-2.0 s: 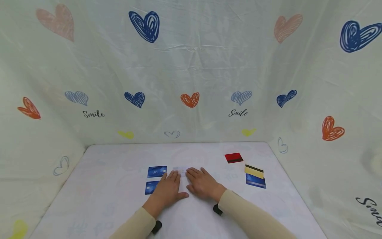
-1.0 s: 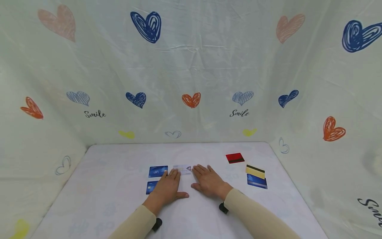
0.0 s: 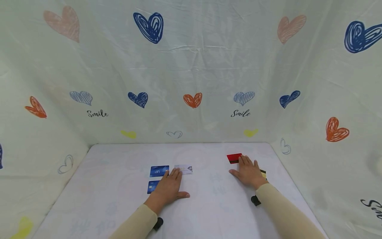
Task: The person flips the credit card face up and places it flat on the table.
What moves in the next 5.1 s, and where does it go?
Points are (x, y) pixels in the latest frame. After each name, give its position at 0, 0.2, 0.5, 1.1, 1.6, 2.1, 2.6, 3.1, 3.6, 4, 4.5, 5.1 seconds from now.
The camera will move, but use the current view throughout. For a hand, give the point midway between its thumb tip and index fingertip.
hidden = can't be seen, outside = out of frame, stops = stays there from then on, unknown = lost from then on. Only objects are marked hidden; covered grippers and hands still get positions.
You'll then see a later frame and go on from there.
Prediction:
red credit card: (235, 159) (235, 159) (231, 162) (216, 176) (201, 187) (194, 190) (194, 191) (193, 192) (193, 188) (193, 187) (192, 184) (189, 181)
right hand: (234, 166) (234, 168) (231, 171) (217, 188) (203, 200) (201, 194) (199, 194) (198, 194) (196, 192) (195, 192) (189, 189) (189, 185)

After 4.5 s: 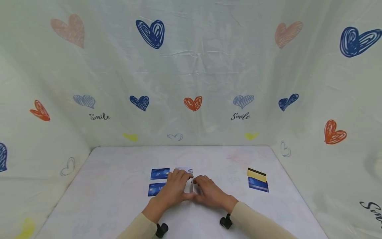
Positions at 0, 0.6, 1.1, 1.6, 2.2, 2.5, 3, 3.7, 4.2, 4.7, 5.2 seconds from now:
red credit card: (192, 186) (189, 183) (188, 184) (186, 184) (185, 187) stops
left hand: (193, 188) (188, 187) (185, 187) (179, 187) (177, 191) (177, 191) (176, 190) (176, 190) (176, 190) (183, 199) (183, 199)

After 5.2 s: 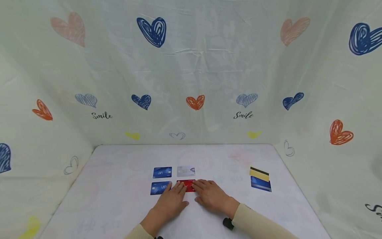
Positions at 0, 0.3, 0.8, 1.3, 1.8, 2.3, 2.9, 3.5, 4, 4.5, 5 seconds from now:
gold credit card: (260, 173) (260, 173) (260, 173) (250, 172) (228, 172) (221, 178) (217, 181) (213, 185) stops
right hand: (192, 196) (198, 191) (242, 179) (245, 178) (223, 181) (216, 186) (213, 190) (211, 193) (219, 186) stops

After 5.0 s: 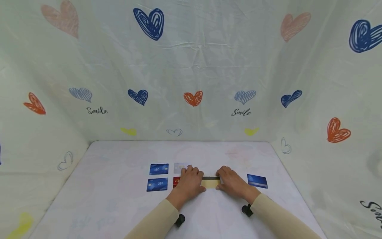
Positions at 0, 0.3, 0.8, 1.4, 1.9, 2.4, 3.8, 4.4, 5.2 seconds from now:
gold credit card: (211, 182) (210, 183) (210, 183) (210, 182) (207, 178) (207, 176) (205, 175) (209, 177) (209, 179)
right hand: (215, 184) (215, 183) (215, 184) (214, 183) (210, 181) (208, 180) (208, 176) (212, 179) (213, 180)

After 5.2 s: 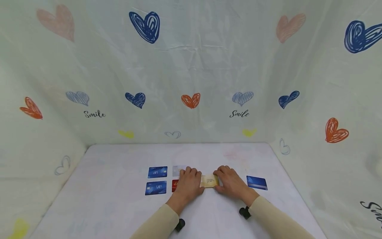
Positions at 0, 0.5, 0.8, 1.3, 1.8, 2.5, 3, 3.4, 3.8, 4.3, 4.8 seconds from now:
gold credit card: (208, 181) (209, 181) (208, 181) (208, 181) (206, 177) (203, 170) stops
blue credit card: (257, 183) (257, 183) (257, 183) (257, 183) (257, 183) (257, 183) (257, 183) (257, 183) (257, 183) (247, 182) (218, 185)
left hand: (200, 183) (200, 183) (200, 184) (203, 189) (205, 193) (203, 186) stops
right hand: (213, 182) (212, 182) (212, 183) (213, 185) (209, 187) (206, 179) (209, 182) (234, 186) (256, 193) (248, 193) (219, 195)

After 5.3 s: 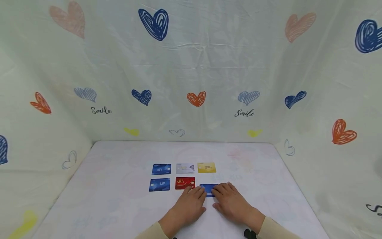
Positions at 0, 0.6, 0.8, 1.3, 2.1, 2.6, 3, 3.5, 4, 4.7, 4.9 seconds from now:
blue credit card: (209, 191) (209, 192) (209, 192) (209, 193) (209, 185) (207, 183) (209, 180) (207, 178) (208, 180) stops
left hand: (206, 205) (204, 195) (203, 195) (203, 195) (204, 185) (207, 183) (207, 182) (203, 179) (202, 181) (203, 184) (204, 185)
right hand: (212, 200) (212, 194) (213, 195) (213, 195) (211, 188) (205, 185) (207, 183) (213, 182) (211, 182) stops

